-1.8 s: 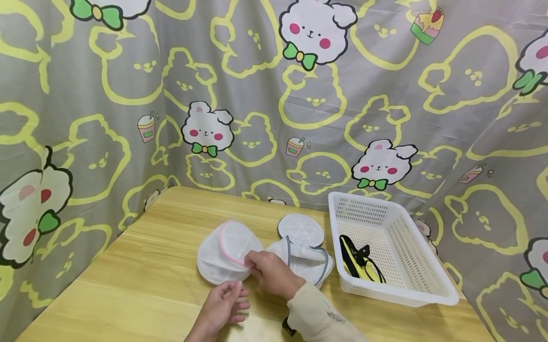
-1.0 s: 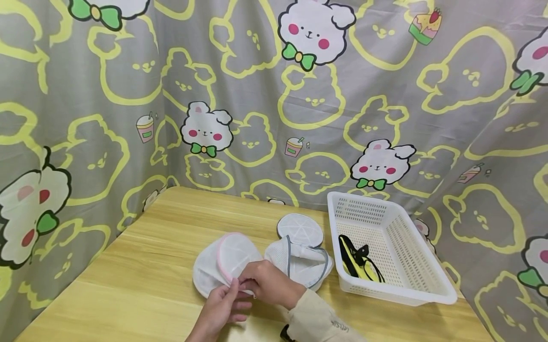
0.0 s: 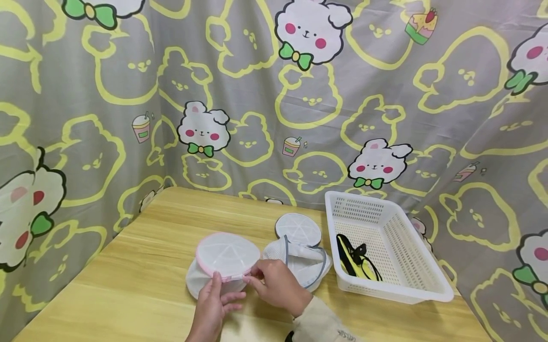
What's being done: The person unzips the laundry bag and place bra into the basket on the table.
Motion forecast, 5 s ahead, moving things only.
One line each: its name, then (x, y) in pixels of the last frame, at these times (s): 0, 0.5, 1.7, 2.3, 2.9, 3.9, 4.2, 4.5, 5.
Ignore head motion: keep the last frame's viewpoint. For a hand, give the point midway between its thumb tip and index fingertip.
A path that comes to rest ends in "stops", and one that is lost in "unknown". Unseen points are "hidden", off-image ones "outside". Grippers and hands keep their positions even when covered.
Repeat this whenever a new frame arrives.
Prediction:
left hand: (224, 276) (229, 276) (237, 279) (238, 282) (236, 283) (235, 285) (234, 286) (235, 284) (239, 282)
right hand: (246, 282) (243, 282) (248, 287) (248, 287) (251, 284) (258, 281) (259, 279) (260, 279) (256, 282)

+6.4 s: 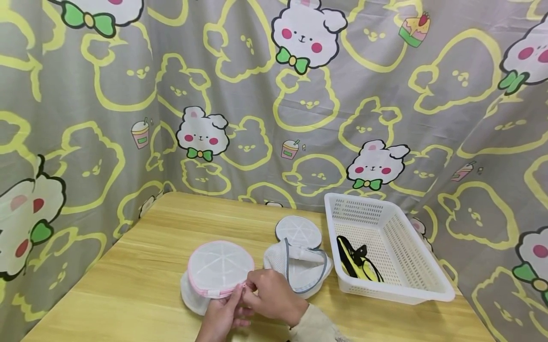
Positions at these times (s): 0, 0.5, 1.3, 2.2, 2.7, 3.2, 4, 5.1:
right hand: (248, 295) (248, 294) (254, 292) (257, 289) (259, 287) (261, 287) (265, 284) (256, 293)

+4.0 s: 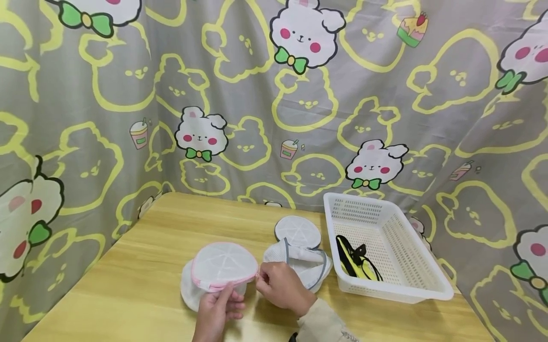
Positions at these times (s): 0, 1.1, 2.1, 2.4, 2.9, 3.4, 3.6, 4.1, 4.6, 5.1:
right hand: (264, 284) (255, 293) (255, 295) (255, 294) (255, 293) (259, 291) (260, 290) (262, 289) (263, 288) (256, 291)

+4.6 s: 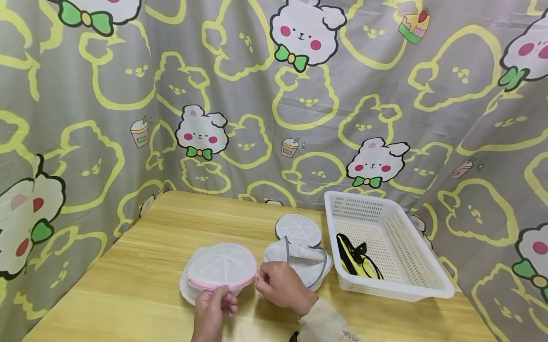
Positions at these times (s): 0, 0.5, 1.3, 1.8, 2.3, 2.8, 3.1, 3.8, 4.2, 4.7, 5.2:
left hand: (230, 294) (238, 292) (244, 293) (240, 293) (237, 295) (233, 294) (228, 294) (231, 286) (234, 285) (231, 291) (225, 291)
right hand: (263, 286) (257, 289) (253, 295) (256, 293) (261, 290) (264, 287) (266, 285) (266, 285) (261, 292) (261, 292) (266, 289)

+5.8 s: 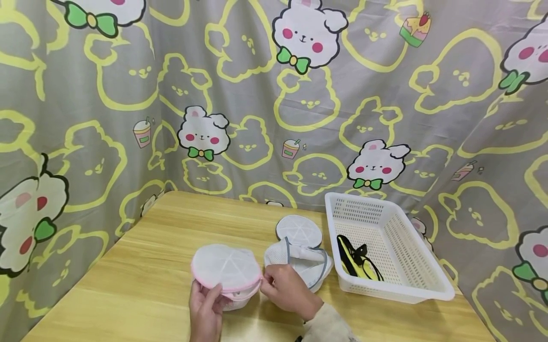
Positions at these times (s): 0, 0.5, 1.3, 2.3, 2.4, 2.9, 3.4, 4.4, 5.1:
right hand: (267, 289) (256, 292) (258, 295) (270, 286) (271, 285) (269, 287) (260, 293) (264, 289) (267, 288)

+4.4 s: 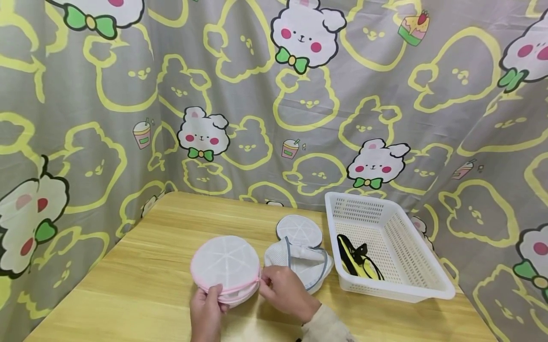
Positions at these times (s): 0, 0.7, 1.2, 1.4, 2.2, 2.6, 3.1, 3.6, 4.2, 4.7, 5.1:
white mesh laundry bag with pink zipper: (225, 270) (229, 272) (228, 272) (227, 273) (228, 271) (229, 270) (234, 274) (238, 270) (238, 271) (236, 271) (233, 270)
left hand: (221, 287) (219, 278) (224, 286) (223, 286) (224, 286) (235, 292) (237, 294) (238, 298) stops
right hand: (265, 289) (267, 288) (267, 287) (269, 283) (263, 267) (248, 283) (259, 268) (275, 246) (270, 248) (250, 263) (233, 280)

